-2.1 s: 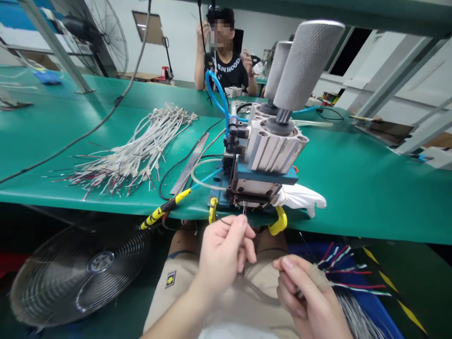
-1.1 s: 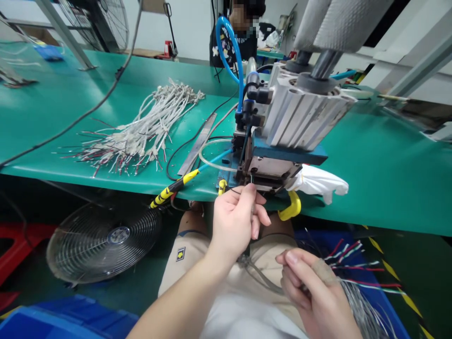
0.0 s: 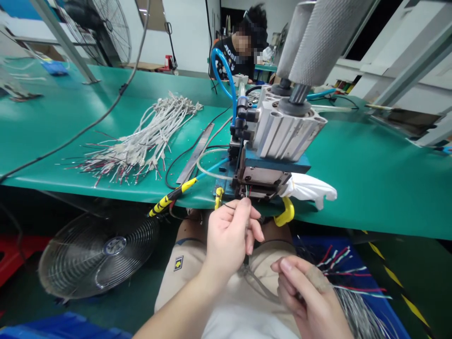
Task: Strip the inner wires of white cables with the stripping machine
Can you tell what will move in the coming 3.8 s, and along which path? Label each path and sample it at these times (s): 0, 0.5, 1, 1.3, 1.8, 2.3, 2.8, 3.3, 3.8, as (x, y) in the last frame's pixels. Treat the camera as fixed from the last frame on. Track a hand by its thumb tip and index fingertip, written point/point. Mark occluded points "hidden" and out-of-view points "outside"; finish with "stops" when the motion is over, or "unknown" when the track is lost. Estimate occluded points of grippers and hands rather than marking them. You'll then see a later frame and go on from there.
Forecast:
white cable with colored inner wires: (247, 209) (257, 240) (267, 265) (270, 281) (273, 275) (273, 273) (254, 212) (250, 205) (250, 205)
bundle of white cables: (316, 280) (325, 268) (322, 261) (334, 256) (319, 274) (320, 270) (322, 269) (318, 273) (317, 273)
left hand: (247, 196)/(256, 218) (261, 236)/(271, 265) (267, 265)/(276, 298) (272, 280)/(279, 321) (274, 278)/(278, 322) (283, 270)/(281, 306) (256, 198)/(266, 221) (252, 189)/(264, 208) (250, 188)/(263, 207)
right hand: (283, 258)/(272, 270) (286, 252)/(276, 257) (281, 244)/(272, 251) (289, 235)/(289, 246) (276, 262)/(267, 264) (275, 254)/(277, 275) (285, 248)/(277, 254) (282, 256)/(276, 262) (281, 255)/(274, 260)

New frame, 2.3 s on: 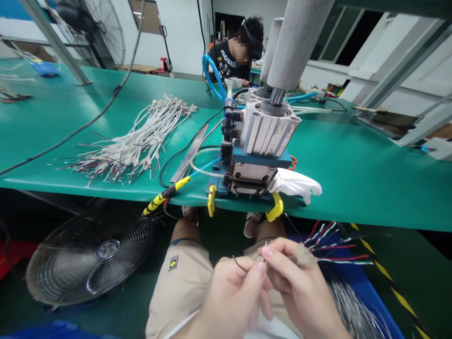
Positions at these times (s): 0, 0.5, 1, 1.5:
white cable with colored inner wires: (261, 263) (244, 207) (241, 200) (240, 200)
left hand: (269, 258)/(268, 294) (246, 194)/(255, 215) (242, 186)/(253, 203) (240, 185)/(252, 202)
right hand: (262, 245)/(265, 265) (273, 240)/(266, 246) (270, 248)/(265, 254) (269, 246)/(263, 252)

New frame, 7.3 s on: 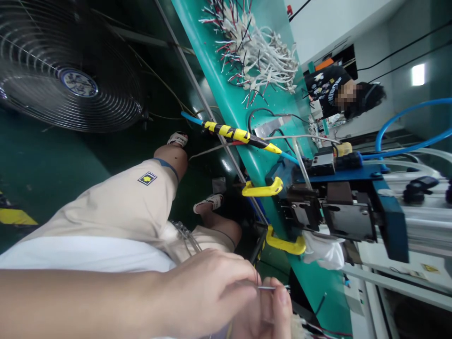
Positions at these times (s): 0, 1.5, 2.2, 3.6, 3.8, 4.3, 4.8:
white cable with colored inner wires: (263, 287) (262, 308) outside outside outside outside outside
left hand: (250, 290)/(259, 302) (262, 313)/(261, 334) outside outside outside outside outside

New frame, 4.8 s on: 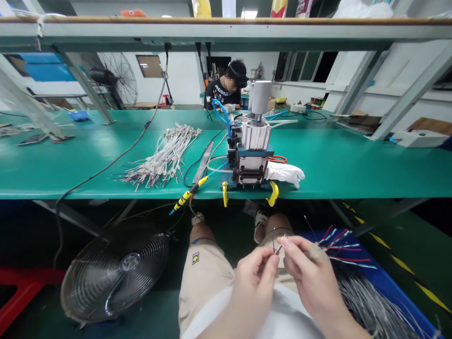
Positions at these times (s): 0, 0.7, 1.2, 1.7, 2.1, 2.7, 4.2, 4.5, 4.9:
white cable with colored inner wires: (276, 253) (283, 257) (274, 252) (271, 252) (274, 253) (272, 251) (249, 246) (247, 231) (239, 223)
bundle of white cables: (316, 253) (326, 258) (335, 256) (319, 259) (313, 257) (311, 254) (285, 248) (304, 236) (305, 224)
left hand: (276, 255)/(282, 260) (283, 260)/(286, 262) (278, 252)/(279, 257) (273, 253)/(279, 266) (278, 256)/(280, 275) (276, 253)/(280, 262) (281, 243)/(278, 243) (265, 227)/(262, 232) (259, 215)/(255, 226)
right hand: (279, 237)/(282, 248) (288, 241)/(286, 249) (304, 236)/(298, 241) (286, 245)/(278, 245) (279, 245)/(278, 252) (276, 242)/(275, 249) (277, 247)/(268, 249) (293, 225)/(289, 240) (275, 218)/(272, 217)

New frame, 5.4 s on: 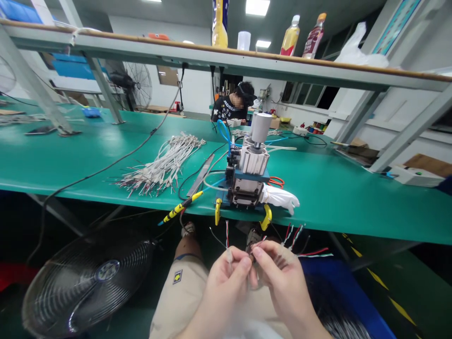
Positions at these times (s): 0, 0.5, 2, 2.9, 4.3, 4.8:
white cable with colored inner wires: (230, 257) (230, 258) (227, 261) (226, 261) (233, 269) (248, 276)
left hand: (252, 256)/(250, 268) (253, 256)/(248, 267) (250, 251)/(247, 266) (246, 251)/(246, 269) (249, 263)/(247, 280) (260, 271)/(259, 285)
right hand: (253, 249)/(253, 252) (247, 252)/(254, 257) (250, 254)/(252, 264) (254, 254)/(255, 256) (252, 257)/(252, 267) (257, 250)/(263, 273)

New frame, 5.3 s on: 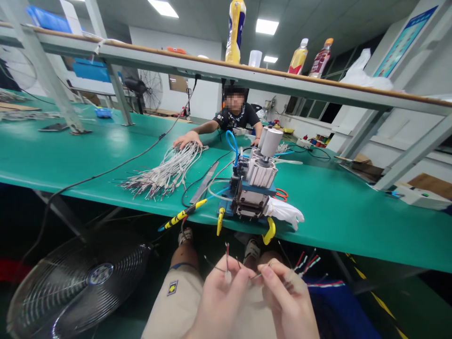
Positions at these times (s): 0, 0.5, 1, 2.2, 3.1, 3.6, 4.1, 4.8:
white cable with colored inner wires: (228, 277) (235, 280) (240, 291) (241, 288) (238, 282) (237, 278) (236, 278) (247, 278)
bundle of white cables: (295, 282) (292, 283) (297, 283) (292, 291) (288, 271) (291, 273) (292, 272) (300, 291)
left hand: (248, 267)/(246, 280) (255, 272)/(252, 292) (256, 280)/(256, 304) (240, 283)/(243, 297) unknown
right hand: (263, 268)/(258, 281) (258, 271)/(252, 284) (261, 272)/(256, 282) (258, 278)/(260, 295) (255, 264)/(261, 274) (258, 268)/(259, 269) (261, 266)/(261, 275) (274, 293)/(280, 303)

